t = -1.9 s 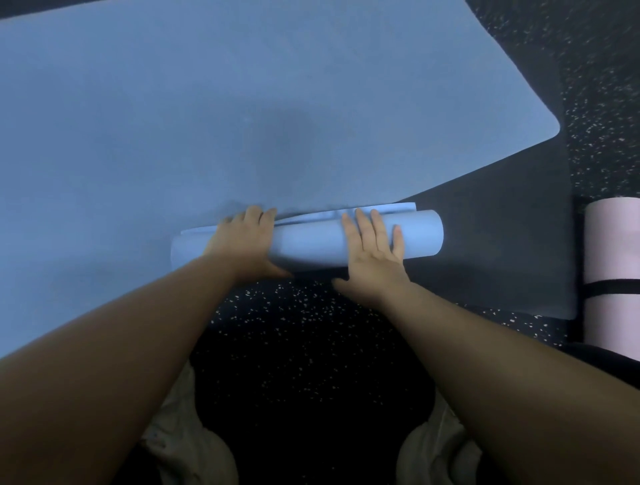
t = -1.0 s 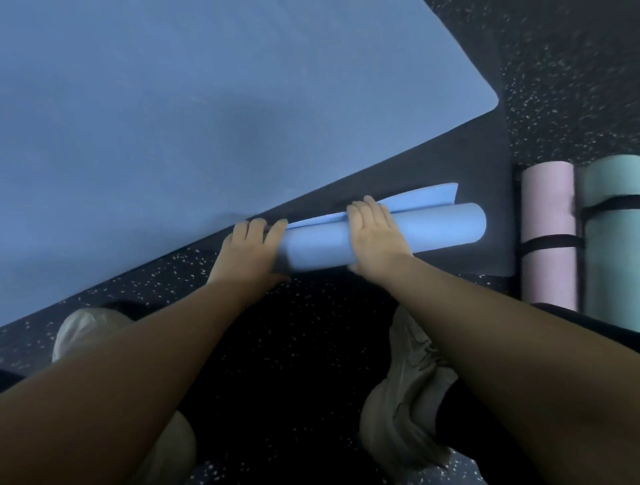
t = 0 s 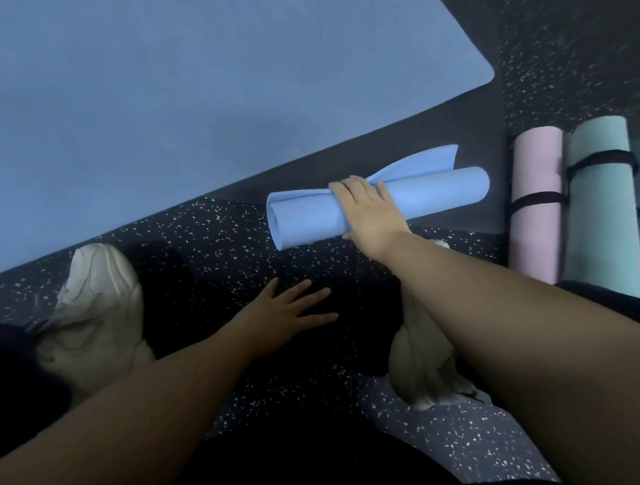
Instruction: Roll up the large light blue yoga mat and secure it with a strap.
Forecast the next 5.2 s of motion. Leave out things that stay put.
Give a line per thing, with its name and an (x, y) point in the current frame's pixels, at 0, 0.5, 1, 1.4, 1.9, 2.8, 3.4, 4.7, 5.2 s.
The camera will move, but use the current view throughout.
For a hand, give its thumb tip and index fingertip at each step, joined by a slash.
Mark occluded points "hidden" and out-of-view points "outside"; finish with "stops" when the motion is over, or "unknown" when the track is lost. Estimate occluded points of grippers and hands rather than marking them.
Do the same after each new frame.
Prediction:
light blue yoga mat: (378, 204) (376, 198) (372, 192) (349, 195) (300, 178) (368, 189) (308, 215) (268, 248) (253, 231)
black elastic strap: hidden hidden (237, 234) (200, 216) (98, 154) (19, 147) (82, 167) (231, 234) (253, 210)
left hand: (292, 332)/(335, 311) (259, 300)/(286, 275) (240, 253)/(241, 246) (209, 210)/(210, 205) (120, 166)/(116, 135) unknown
right hand: (348, 229)/(335, 177) (344, 220)/(333, 169) (338, 213)/(337, 156) (319, 222)/(325, 150) (294, 229)/(318, 104) (334, 233)/outside (296, 264)/(353, 57) (264, 256)/(248, 42) (224, 247)/(275, 24)

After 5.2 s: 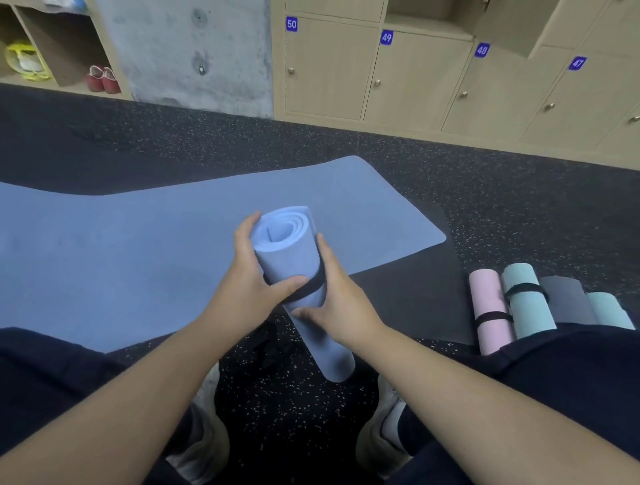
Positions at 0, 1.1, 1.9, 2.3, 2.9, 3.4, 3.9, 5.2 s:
light blue yoga mat: (307, 298) (303, 324) (317, 319) (320, 321) (325, 321) (323, 317) (320, 309) (297, 302)
black elastic strap: (310, 287) (307, 312) (320, 308) (325, 311) (334, 316) (329, 311) (329, 302) (301, 295)
left hand: (303, 281)/(261, 212) (305, 299)/(288, 267) (327, 295)/(297, 245) (331, 301)/(308, 246) (328, 311)/(310, 263) (319, 302)/(302, 288) (322, 297)/(314, 291) (284, 295)/(277, 302)
right hand: (290, 310)/(321, 230) (317, 306)/(327, 290) (322, 296)/(351, 236) (328, 299)/(337, 268) (330, 328)/(340, 305) (342, 307)/(349, 291) (345, 299)/(345, 300) (319, 283)/(327, 279)

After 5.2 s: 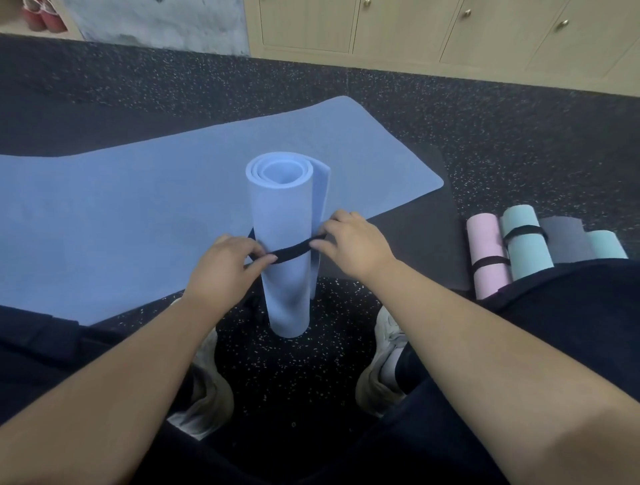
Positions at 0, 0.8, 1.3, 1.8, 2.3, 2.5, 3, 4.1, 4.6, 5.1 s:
light blue yoga mat: (287, 260) (277, 260) (263, 267) hidden hidden outside outside outside outside outside
black elastic strap: (291, 252) (278, 271) (268, 278) hidden hidden outside outside outside outside outside
left hand: (272, 253)/(265, 261) (261, 265)/(253, 270) (276, 242)/(241, 191) (406, 37)/outside unknown
right hand: (310, 238)/(318, 233) (299, 252)/(314, 237) (278, 226)/(286, 193) (419, 91)/outside outside outside (627, 338)/outside outside outside outside

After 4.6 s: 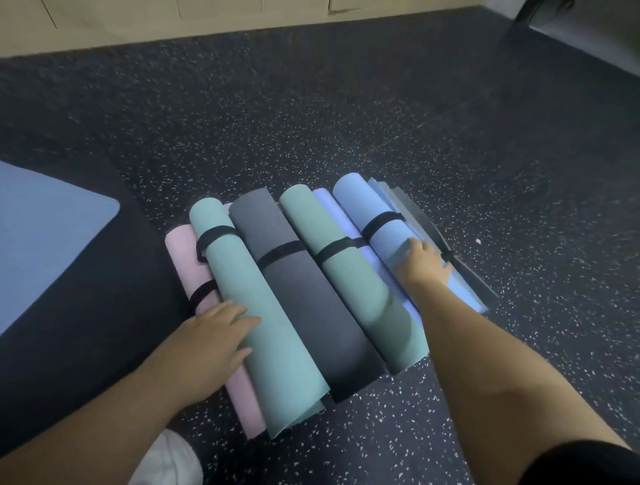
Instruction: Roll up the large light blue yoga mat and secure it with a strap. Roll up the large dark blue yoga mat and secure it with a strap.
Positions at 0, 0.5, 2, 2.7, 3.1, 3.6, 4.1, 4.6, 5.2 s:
dark blue yoga mat with gray underside: (35, 225) (35, 225) (35, 225) (35, 225) (35, 225) (35, 225) outside hidden hidden
left hand: (249, 352)/(260, 317) (245, 329)/(261, 278) unknown
right hand: (402, 260)/(410, 245) (374, 261)/(398, 229) unknown

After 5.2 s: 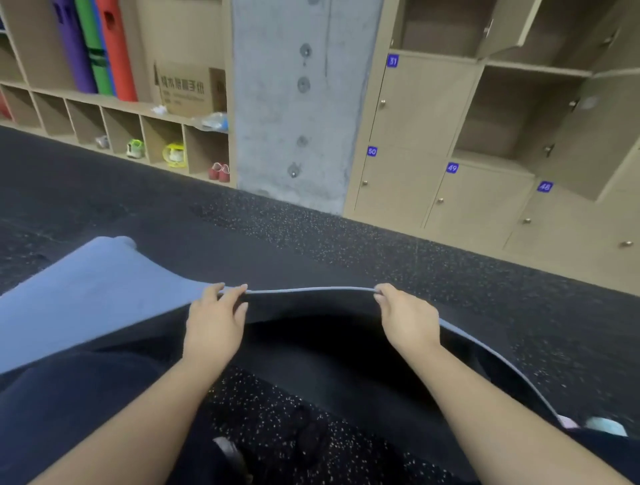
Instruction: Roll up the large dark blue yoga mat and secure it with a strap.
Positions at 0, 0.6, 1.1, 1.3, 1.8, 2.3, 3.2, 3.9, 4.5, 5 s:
dark blue yoga mat with gray underside: (175, 300) (117, 292) (156, 303) (164, 301) (184, 294) (196, 305) (185, 316) (170, 301) (151, 294) (197, 236)
left hand: (241, 303)/(240, 285) (204, 280)/(179, 233) (280, 268)/(281, 216) (295, 274)/(303, 245) (268, 256)/(264, 239) (277, 266)/(277, 269) (252, 312)/(272, 291) (238, 321)/(239, 326) (174, 322)/(171, 322) (159, 195)/(167, 203)
right hand: (380, 286)/(377, 285) (331, 218)/(328, 218) (303, 250)/(297, 241) (305, 274)/(305, 252) (366, 318)/(368, 306) (347, 264)/(359, 220) (313, 290)/(279, 240) (305, 282)/(291, 275) (302, 282)/(286, 273) (304, 176)/(313, 183)

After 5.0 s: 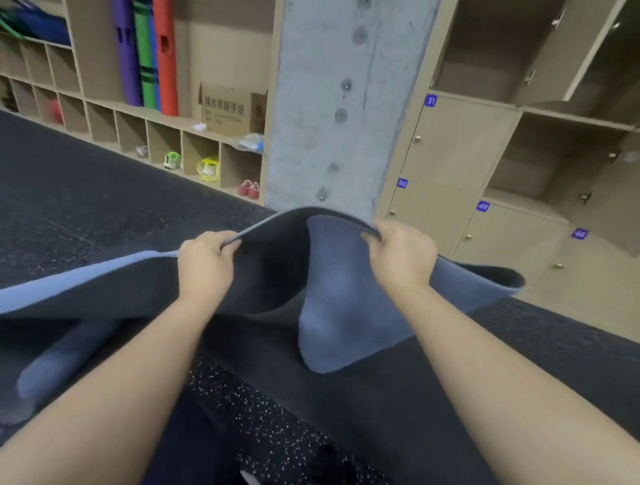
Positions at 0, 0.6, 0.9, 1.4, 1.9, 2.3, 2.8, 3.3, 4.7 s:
dark blue yoga mat with gray underside: (260, 275) (297, 267) (301, 312) (343, 329) (321, 334) (312, 326) (281, 316) (304, 307) (392, 341)
left hand: (233, 236)/(238, 242) (286, 219)/(302, 213) (326, 286)/(340, 287) (418, 330)/(425, 324) (303, 339)/(298, 335) (324, 316)/(320, 317) (241, 296)/(242, 294) (222, 261)/(240, 231) (337, 401)/(357, 365)
right hand: (370, 229)/(378, 236) (390, 288)/(386, 284) (410, 347)/(405, 317) (453, 351)/(439, 331) (430, 342)/(424, 324) (349, 324)/(340, 312) (358, 290)/(346, 280) (389, 299)/(374, 276) (389, 380)/(392, 361)

